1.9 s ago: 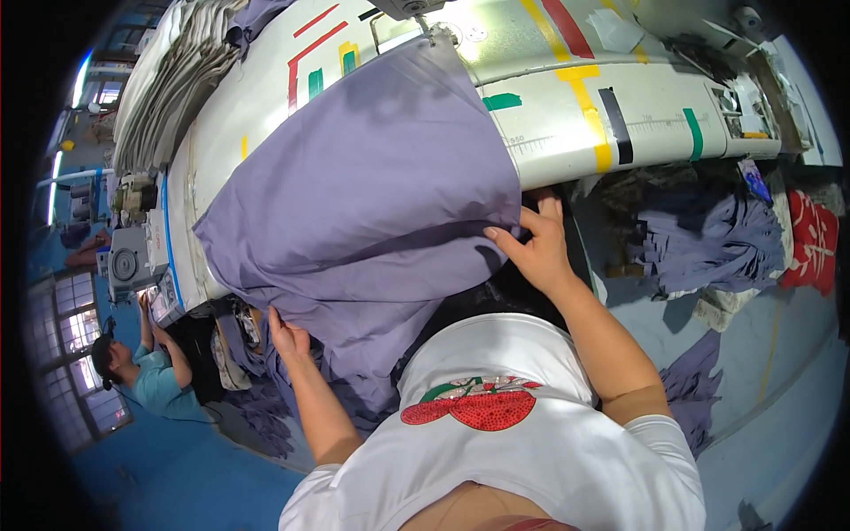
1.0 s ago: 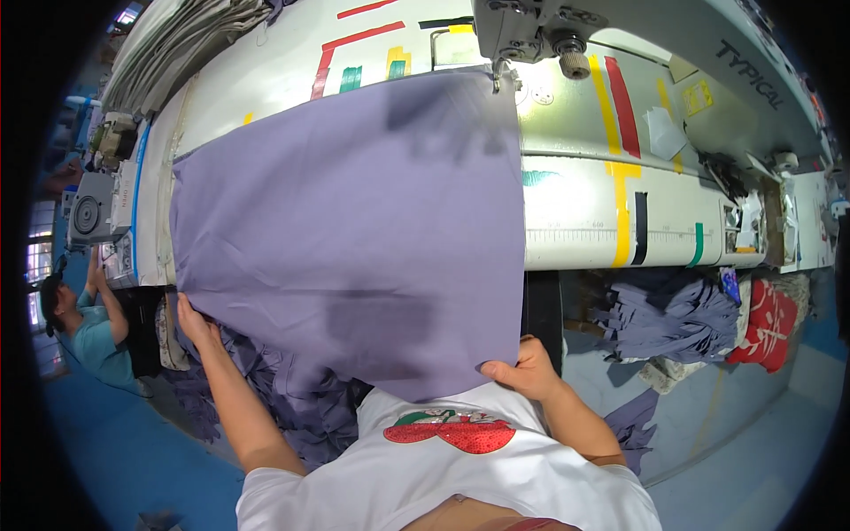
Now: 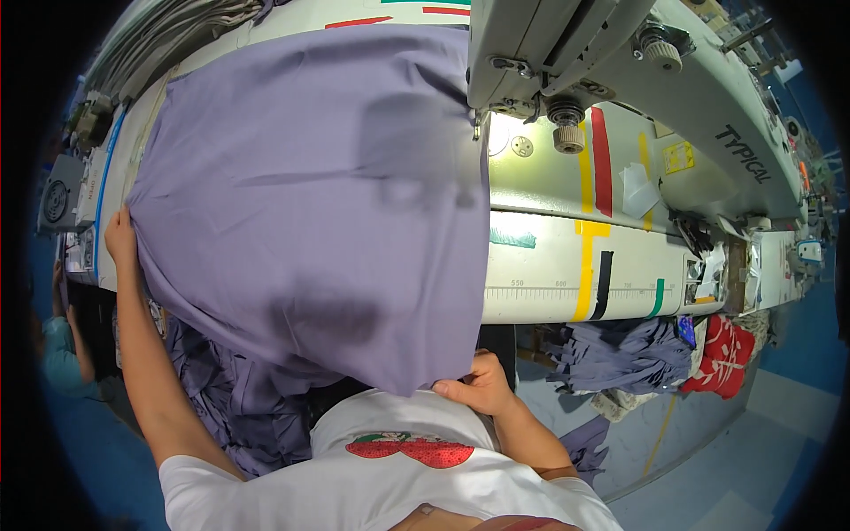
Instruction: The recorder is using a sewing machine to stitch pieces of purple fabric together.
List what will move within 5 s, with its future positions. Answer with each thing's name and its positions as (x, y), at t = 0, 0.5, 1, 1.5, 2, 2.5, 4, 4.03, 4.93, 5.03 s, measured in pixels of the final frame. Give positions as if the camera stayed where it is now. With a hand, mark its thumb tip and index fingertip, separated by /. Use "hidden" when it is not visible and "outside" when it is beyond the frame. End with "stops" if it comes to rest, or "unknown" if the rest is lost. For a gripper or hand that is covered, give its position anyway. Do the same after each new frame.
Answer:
purple fabric piece: (319, 206) (321, 225) (323, 220) (327, 221) (339, 224) (311, 243) (324, 188) (323, 181) (319, 192) (319, 187)
left hand: (123, 204)/(125, 214) (127, 234)/(138, 232) (128, 204)/(137, 208) (138, 252)/(141, 248) (164, 307)/(166, 296) (116, 308)/(124, 291) (114, 179)/(125, 173) (115, 181)/(128, 172) (130, 231)/(131, 237) (132, 225)/(131, 232)
right hand: (435, 385)/(434, 381) (469, 426)/(466, 413) (461, 398)/(454, 394) (501, 381)/(506, 321) (458, 382)/(477, 357) (457, 429)/(486, 425) (449, 366)/(463, 375) (447, 366)/(462, 373) (473, 375)/(473, 373) (469, 373)/(469, 371)

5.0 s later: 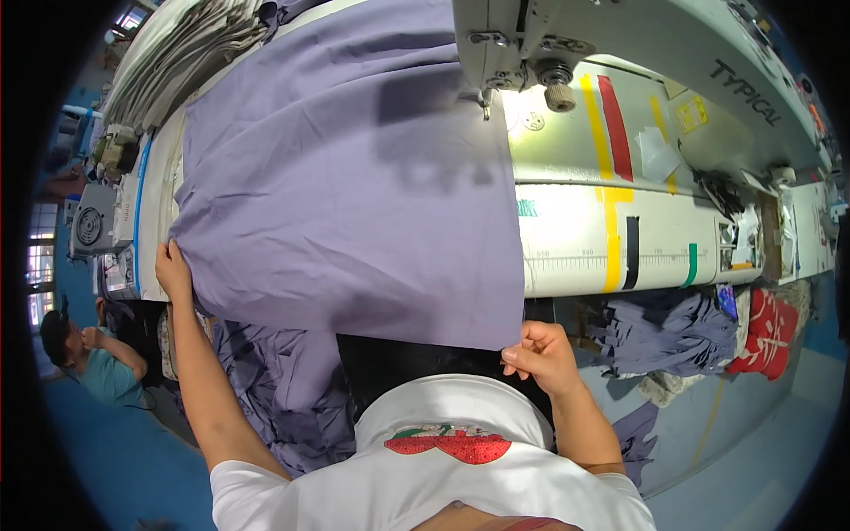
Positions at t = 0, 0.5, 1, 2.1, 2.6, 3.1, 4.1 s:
purple fabric piece: (348, 186) (347, 164) (344, 149) (327, 95) (319, 82) (327, 76) (315, 124)
left hand: (172, 239)/(171, 246) (260, 141)/(243, 115) (475, 317)/(491, 232) (467, 202)/(487, 133) (452, 176)/(475, 122) (451, 161)/(467, 115) (434, 172)/(448, 122)
right hand: (504, 353)/(505, 351) (493, 340)/(493, 300) (510, 303)/(518, 252) (493, 203)/(511, 148) (502, 201)/(517, 151) (503, 200)/(516, 151) (519, 186)/(525, 150)

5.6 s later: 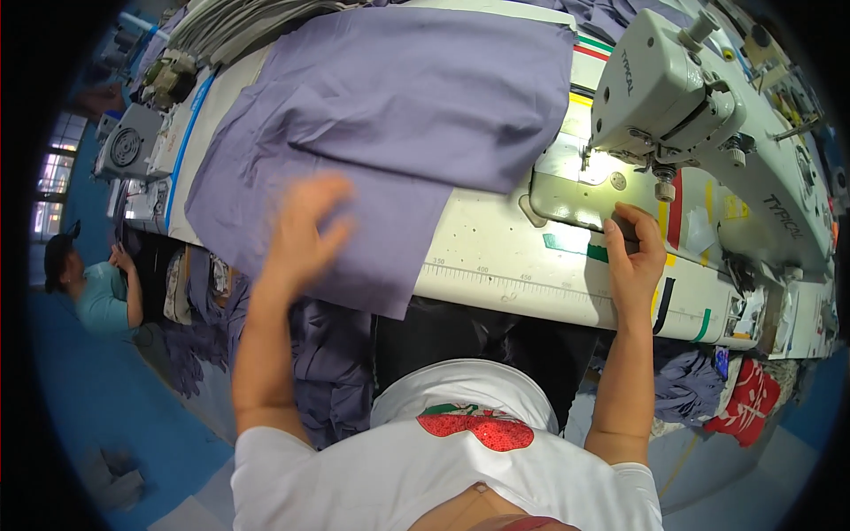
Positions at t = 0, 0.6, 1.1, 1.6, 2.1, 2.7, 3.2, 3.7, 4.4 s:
metal bobbin case: hidden hidden hidden hidden hidden (496, 337) (513, 353) (482, 355) (481, 360)
left hand: (342, 224)/(342, 195) (490, 223)/(485, 220) (477, 217)/(472, 212) (470, 215)/(464, 209) (454, 215)/(452, 207) (481, 334)/(487, 331) (507, 356)/(503, 360) (473, 343)/(472, 348) (502, 362)/(507, 353)
right hand: (610, 225)/(620, 210) (611, 227)/(619, 218) (607, 229)/(616, 219) (605, 230)/(614, 220) (606, 227)/(614, 216) (602, 289)/(609, 275) (537, 345)/(515, 335) (525, 361)/(523, 340) (520, 368)/(527, 342)

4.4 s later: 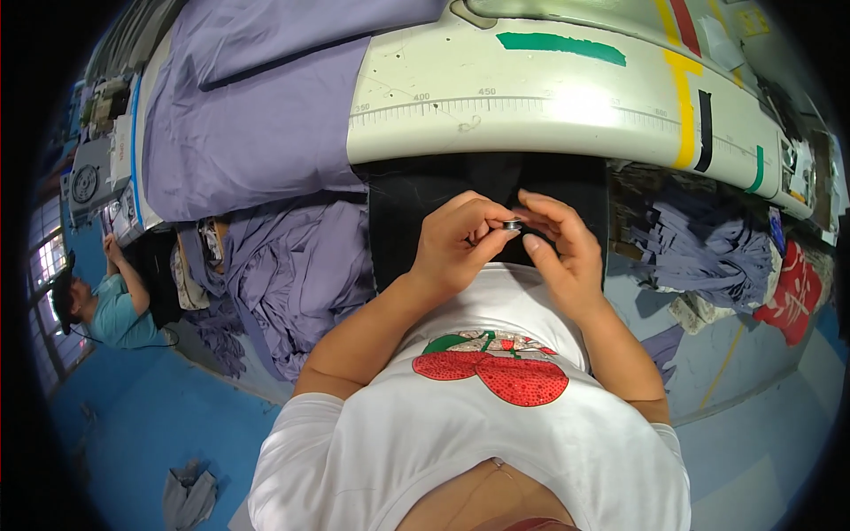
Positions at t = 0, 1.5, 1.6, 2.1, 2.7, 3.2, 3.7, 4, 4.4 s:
metal bobbin case: (473, 236) (470, 244) (470, 242) (473, 238) (490, 238) (566, 97) (569, 70) (571, 52) (573, 36)
small metal bobbin: (513, 226) (510, 242) (509, 241) (509, 231) (535, 235) (626, 106) (622, 68) (618, 46) (630, 35)
left hand: (503, 234)/(505, 220) (499, 249)/(505, 238) (500, 248)/(504, 237) (501, 238)/(504, 225) (529, 242)/(529, 231) (611, 118)/(598, 112) (610, 49)/(578, 46) (601, 40)/(575, 32) (583, 42)/(596, 31)
right hand: (528, 239)/(528, 200) (519, 252)/(530, 250) (521, 251)/(532, 248) (521, 242)/(527, 234) (539, 246)/(552, 246) (787, 198)/(791, 186) unknown

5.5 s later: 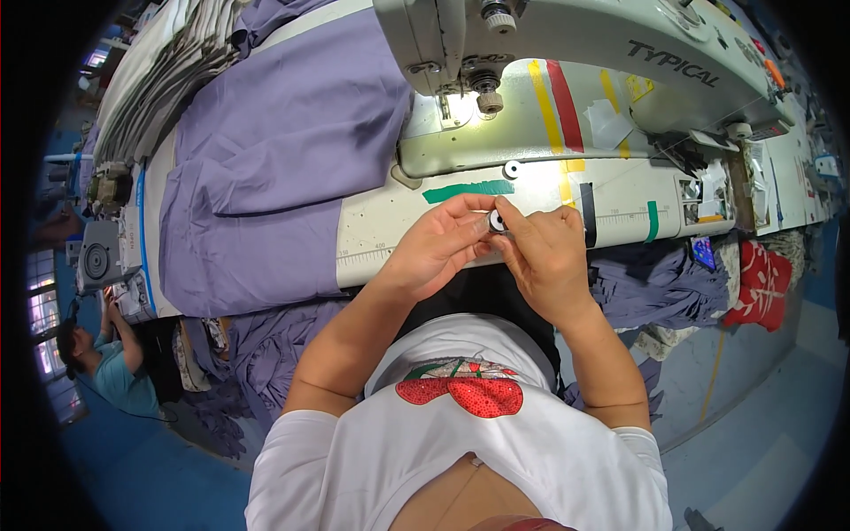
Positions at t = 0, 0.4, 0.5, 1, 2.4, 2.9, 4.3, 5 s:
metal bobbin case: hidden hidden hidden (490, 224) (485, 226) hidden (392, 233) hidden
small metal bobbin: (498, 220) (492, 213) (489, 211) (484, 214) (507, 222) (499, 200) (414, 216) (202, 314)
left hand: (480, 221)/(499, 208) (479, 218)/(494, 199) (477, 218)/(492, 197) (478, 222)/(492, 200) (495, 234)/(501, 206) (473, 210)/(471, 171) (415, 224)/(414, 215) (204, 314)/(202, 314)
right hand: (499, 242)/(500, 204) (497, 249)/(504, 200) (500, 247)/(512, 200) (530, 235)/(529, 220) (522, 226)/(518, 205) (529, 198)/(498, 185) (532, 219)/(531, 190) (362, 238)/(342, 223)

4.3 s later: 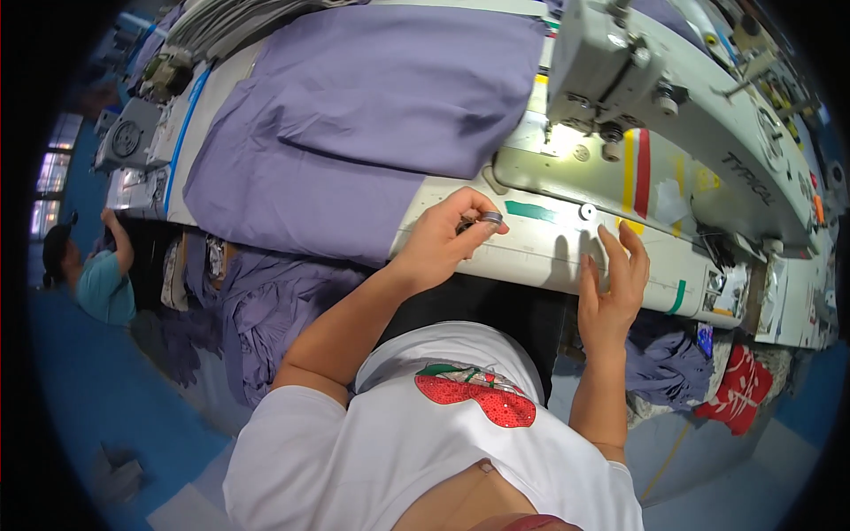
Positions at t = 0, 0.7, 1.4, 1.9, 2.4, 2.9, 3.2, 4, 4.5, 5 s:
metal bobbin case: (464, 226) hidden hidden hidden hidden hidden hidden (364, 287) (381, 286) (383, 289)
small metal bobbin: (490, 218) (220, 233) hidden hidden hidden hidden hidden hidden hidden hidden
bobbin with purple thread: hidden hidden hidden hidden (203, 199) (336, 251) (402, 249) (378, 281) (389, 281) (385, 289)
left hand: (489, 226)/(490, 217) (222, 233)/(221, 233) (164, 192)/(163, 194) (167, 187)/(165, 188) (206, 201)/(196, 203) (344, 257)/(322, 253) (402, 310)/(388, 312) (375, 298)/(376, 263) (379, 298)/(383, 268) (382, 299)/(383, 274)
right hand: (590, 260)/(601, 235) (434, 220)/(422, 198) (397, 177)/(396, 165) (404, 177)/(399, 166) (399, 182)/(386, 162) (334, 253)/(334, 247) (407, 237)/(401, 242) (387, 288)/(384, 279) (391, 285)/(395, 279) (395, 290)/(391, 289)

